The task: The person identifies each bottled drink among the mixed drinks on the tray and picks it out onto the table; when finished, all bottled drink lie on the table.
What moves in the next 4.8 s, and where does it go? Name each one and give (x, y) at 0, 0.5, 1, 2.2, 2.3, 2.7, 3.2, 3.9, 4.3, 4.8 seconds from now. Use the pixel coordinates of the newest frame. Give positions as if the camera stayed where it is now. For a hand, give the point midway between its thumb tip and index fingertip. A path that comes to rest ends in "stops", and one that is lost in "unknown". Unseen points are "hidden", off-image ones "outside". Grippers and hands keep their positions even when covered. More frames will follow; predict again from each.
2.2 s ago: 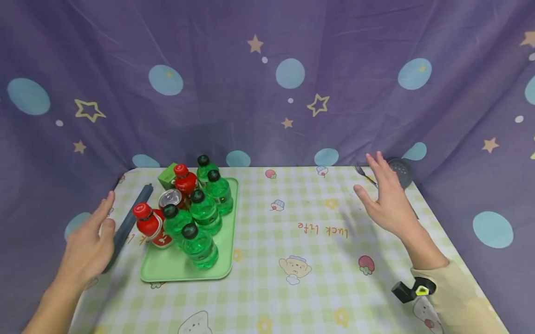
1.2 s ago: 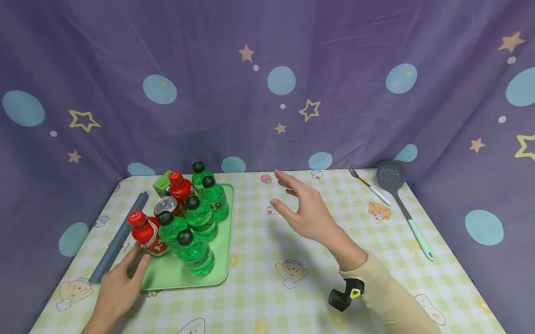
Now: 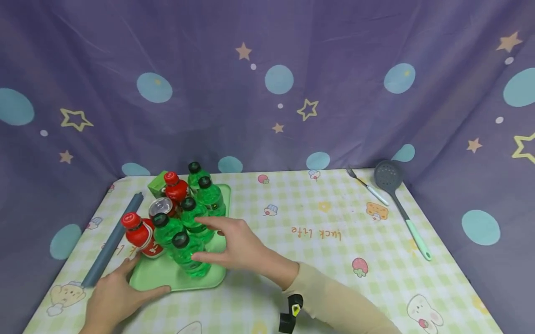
green bottle with black cap: (191, 256) (190, 256) (192, 255) (248, 182) (252, 179) (257, 172) stops
right hand: (188, 238) (178, 249) (180, 250) (239, 178) (242, 174) (249, 166) (252, 165) (254, 168) (254, 168) (249, 150)

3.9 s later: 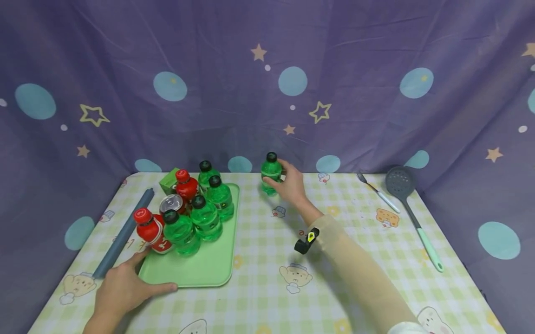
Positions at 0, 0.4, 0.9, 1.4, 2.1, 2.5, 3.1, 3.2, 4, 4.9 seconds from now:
green bottle with black cap: (221, 199) (221, 199) (221, 199) (221, 199) (221, 199) (221, 199) (221, 199) (221, 199) (227, 189) (263, 170)
right hand: (264, 168) (263, 169) (259, 150) (237, 144) (215, 170) (212, 181) (212, 190) (211, 191) (218, 180) (256, 161)

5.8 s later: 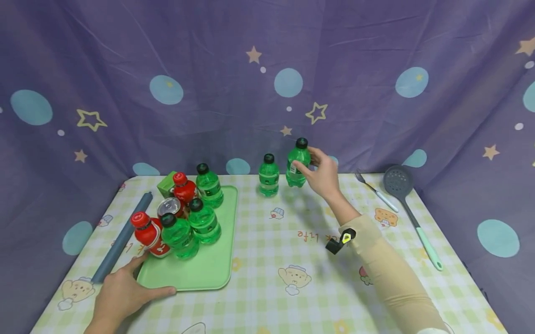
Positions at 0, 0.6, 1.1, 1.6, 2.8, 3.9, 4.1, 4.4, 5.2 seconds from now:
green bottle with black cap: (298, 163) (301, 169) (301, 172) (299, 173) stops
right hand: (292, 155) (295, 160) (295, 163) (294, 165) (279, 141) (211, 186) (206, 193) (205, 198) (197, 209)

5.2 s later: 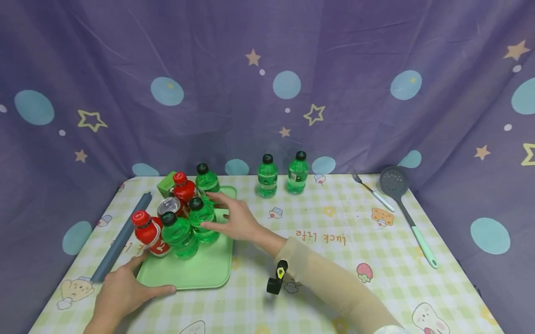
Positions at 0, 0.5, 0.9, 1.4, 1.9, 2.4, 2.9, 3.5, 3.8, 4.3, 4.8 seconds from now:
green bottle with black cap: (203, 221) (203, 221) (204, 220) (220, 206) (244, 196) (274, 189) (298, 185) (324, 178) (329, 175) (329, 169) (327, 170)
right hand: (198, 208) (193, 214) (194, 214) (210, 199) (236, 189) (267, 183) (293, 178) (319, 173) (326, 168) (325, 161) (323, 163)

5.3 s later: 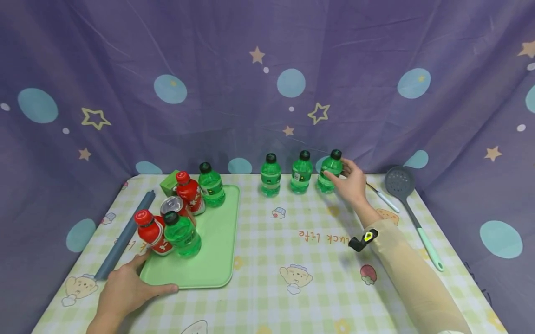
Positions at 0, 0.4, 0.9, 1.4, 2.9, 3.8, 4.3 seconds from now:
right hand: (326, 165) (326, 165) (326, 161) (327, 143) (228, 145) (209, 168) (204, 176)

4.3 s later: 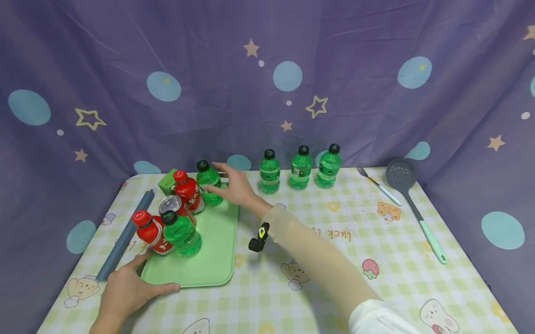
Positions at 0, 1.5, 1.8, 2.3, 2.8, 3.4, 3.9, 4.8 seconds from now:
green bottle with black cap: (209, 184) (230, 175) (240, 177) (258, 182) (280, 183) (305, 177) (323, 177) (357, 171)
right hand: (202, 175) (220, 169) (230, 171) (250, 176) (271, 176) (299, 170) (317, 171) (351, 164)

